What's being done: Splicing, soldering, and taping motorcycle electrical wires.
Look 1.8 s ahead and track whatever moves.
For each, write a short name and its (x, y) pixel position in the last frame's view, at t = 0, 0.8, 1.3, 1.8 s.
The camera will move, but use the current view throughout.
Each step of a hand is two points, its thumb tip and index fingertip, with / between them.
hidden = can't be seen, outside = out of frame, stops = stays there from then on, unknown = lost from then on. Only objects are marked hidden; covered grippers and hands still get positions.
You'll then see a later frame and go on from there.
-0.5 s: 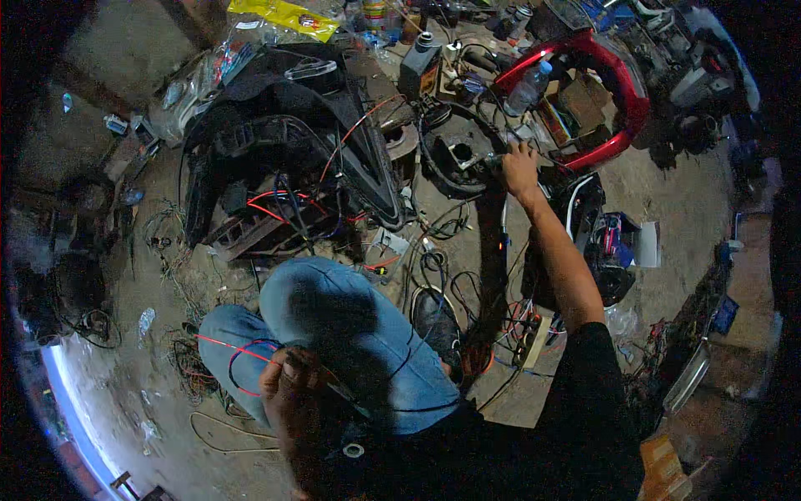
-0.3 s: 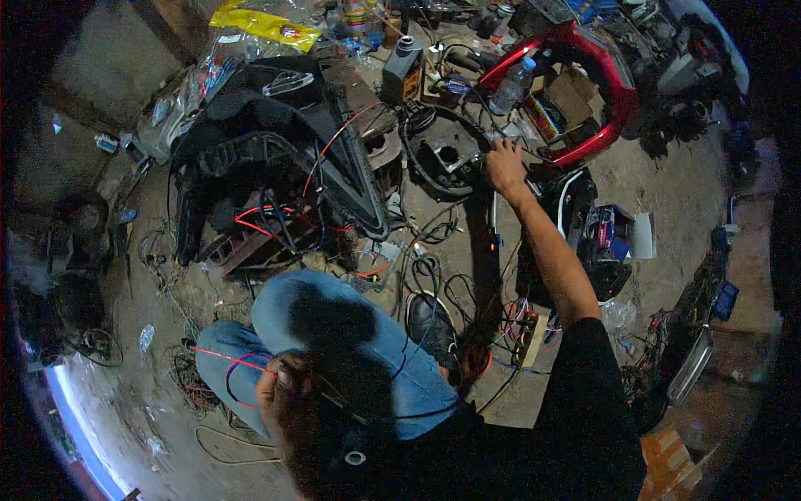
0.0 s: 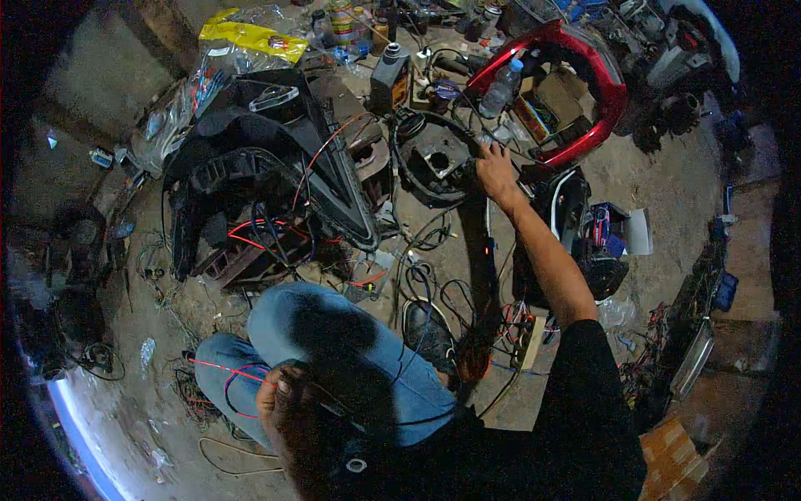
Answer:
short black heat-shrink tube: hidden hidden (481, 197) (371, 356)
left hand: (275, 378)/(293, 375) (276, 384)/(289, 368) (281, 381)/(290, 365) (325, 381)/(350, 372)
right hand: (484, 171)/(484, 167) (487, 168)/(488, 161) (489, 199)/(485, 199) (381, 360)/(377, 339)

